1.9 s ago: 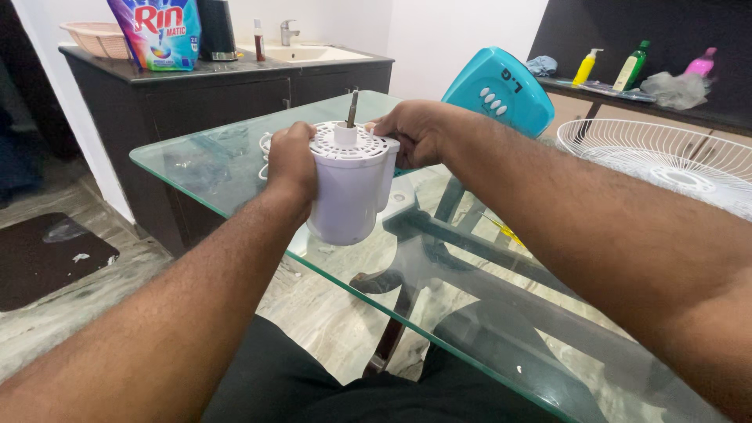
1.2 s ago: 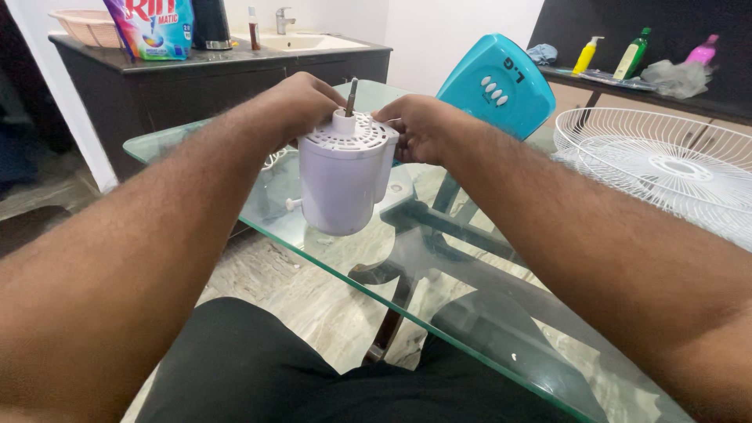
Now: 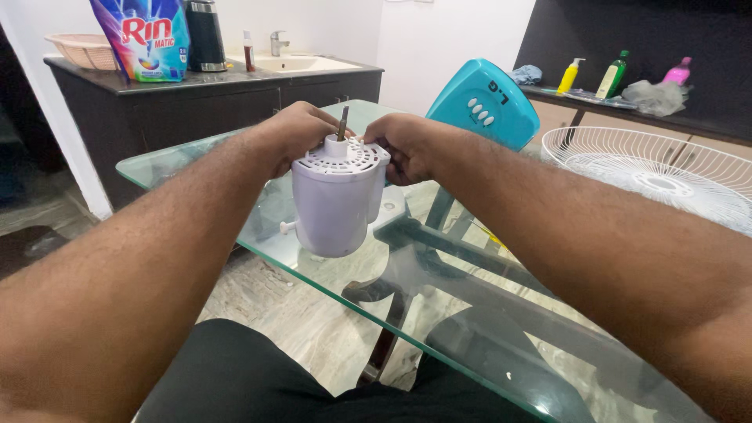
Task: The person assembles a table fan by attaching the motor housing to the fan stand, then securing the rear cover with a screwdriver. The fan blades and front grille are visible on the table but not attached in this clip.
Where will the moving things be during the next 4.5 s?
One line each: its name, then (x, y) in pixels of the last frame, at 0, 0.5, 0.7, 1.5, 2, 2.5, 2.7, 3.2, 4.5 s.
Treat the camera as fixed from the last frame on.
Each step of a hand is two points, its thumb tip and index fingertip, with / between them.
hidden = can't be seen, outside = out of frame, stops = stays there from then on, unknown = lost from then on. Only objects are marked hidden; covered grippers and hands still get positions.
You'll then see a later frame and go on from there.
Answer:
teal table fan with white motor housing: (367, 181) (365, 180) (363, 183) (366, 183) (374, 180) (393, 169) (405, 167) (405, 163) (380, 175)
left hand: (340, 134)/(350, 136) (333, 131)/(341, 136) (328, 134)/(334, 143) (300, 141)/(323, 139) (346, 174)/(304, 140) (359, 212)/(303, 134) (365, 221)/(310, 131) (360, 243)/(329, 155) (331, 262)/(321, 188)
right hand: (367, 137)/(366, 147) (364, 139)/(363, 149) (360, 136)/(356, 141) (393, 149)/(386, 154) (403, 170)/(400, 154) (433, 188)/(438, 166) (437, 179)/(451, 166) (446, 140)/(434, 159) (392, 205)/(382, 147)

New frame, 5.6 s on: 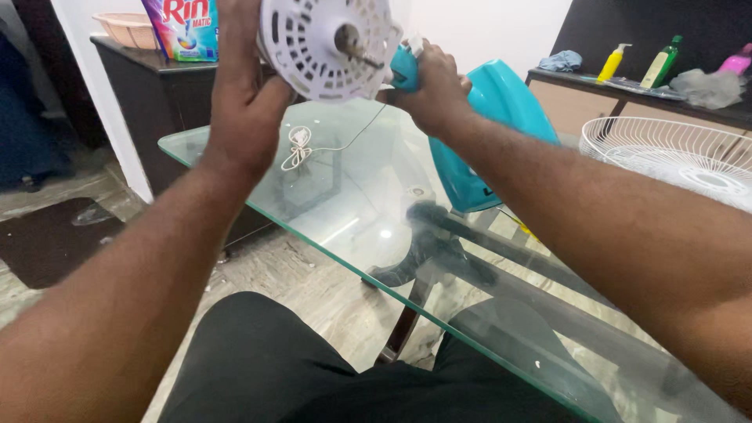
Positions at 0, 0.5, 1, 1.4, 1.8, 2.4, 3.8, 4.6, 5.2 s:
teal table fan with white motor housing: (404, 73) (413, 58) (423, 62) (435, 58) (418, 82) (419, 95) (417, 85) stops
left hand: (297, 84)/outside (354, 37)/outside (381, 15)/outside outside outside outside outside outside outside
right hand: (379, 100)/(409, 62) (377, 78)/(405, 49) (394, 74)/(412, 47) (404, 63)/(425, 40) (392, 48)/(404, 52) (399, 86)/(423, 79) outside outside outside

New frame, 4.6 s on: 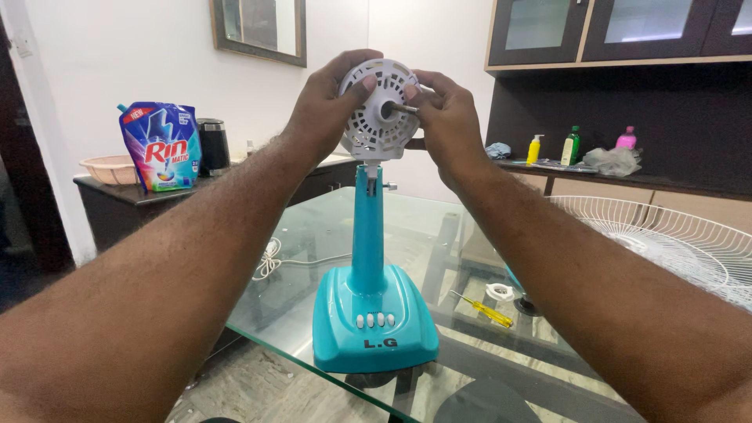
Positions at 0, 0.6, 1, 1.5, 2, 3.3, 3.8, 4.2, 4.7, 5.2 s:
left hand: (373, 79)/(380, 57) (368, 76)/(381, 56) (366, 79)/(379, 59) (368, 78)/(376, 50) (366, 78)/(372, 54) (392, 117)/(388, 50) stops
right hand: (404, 89)/(405, 76) (404, 102)/(412, 73) (408, 113)/(410, 89) (411, 110)/(409, 102) (408, 109)/(408, 96) (409, 114)/(412, 101) (410, 112)/(411, 100) (451, 191)/(449, 191) (503, 276)/(502, 274) (492, 298)/(495, 289)

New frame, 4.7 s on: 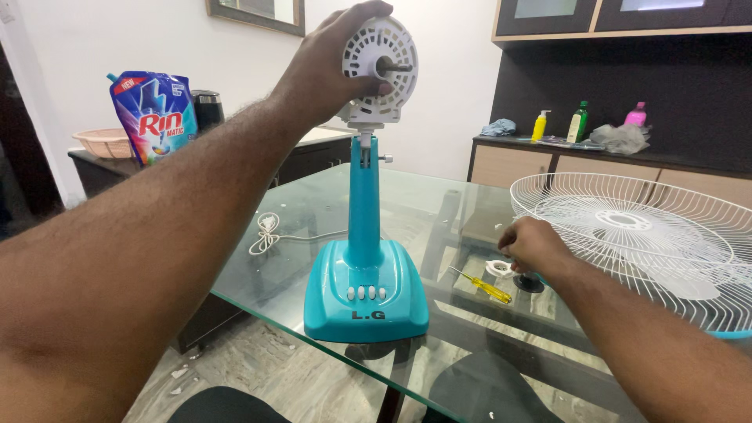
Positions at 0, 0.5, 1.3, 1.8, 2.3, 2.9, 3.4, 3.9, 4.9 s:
white plastic ring nut: (498, 267) (497, 267) (476, 246) (459, 261) stops
small metal screw: hidden hidden hidden hidden hidden hidden (452, 177) (422, 58) (384, 41)
left hand: (386, 85)/(386, 12) (386, 87)/(385, 17) (390, 89)/(379, 23) (391, 92)/(376, 43) (390, 88)/(377, 43) (390, 90)/(376, 39) (390, 90)/(378, 27) (394, 92)/(385, 24) (393, 90)/(381, 31)
right hand: (502, 250)/(501, 248) (490, 272)/(493, 264) (474, 250)/(477, 241) (473, 244)/(468, 244) (478, 261)/(476, 260) (478, 263)/(479, 260) (455, 178)/(452, 175) (424, 63)/(426, 58) (390, 45)/(400, 44)

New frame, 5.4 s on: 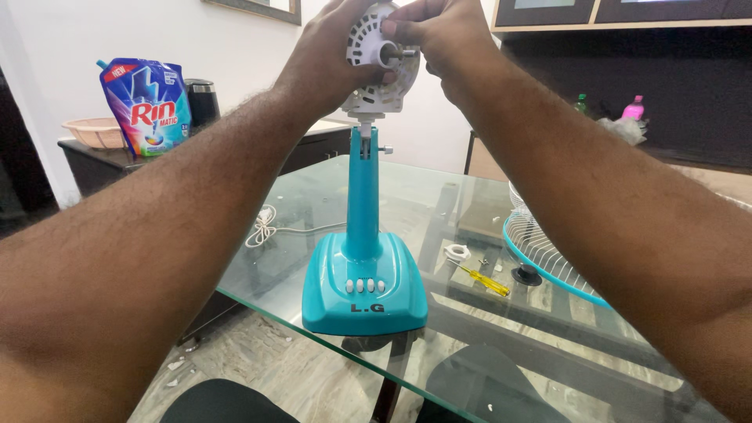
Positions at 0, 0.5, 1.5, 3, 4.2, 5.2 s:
left hand: (392, 75)/(381, 12) (393, 75)/(385, 6) (393, 70)/outside (389, 69)/outside stops
right hand: (387, 28)/(394, 28) (387, 25)/(393, 25) (388, 22)/(394, 24) (381, 28)/(399, 26) (379, 19)/(396, 18) (379, 22)/(400, 14)

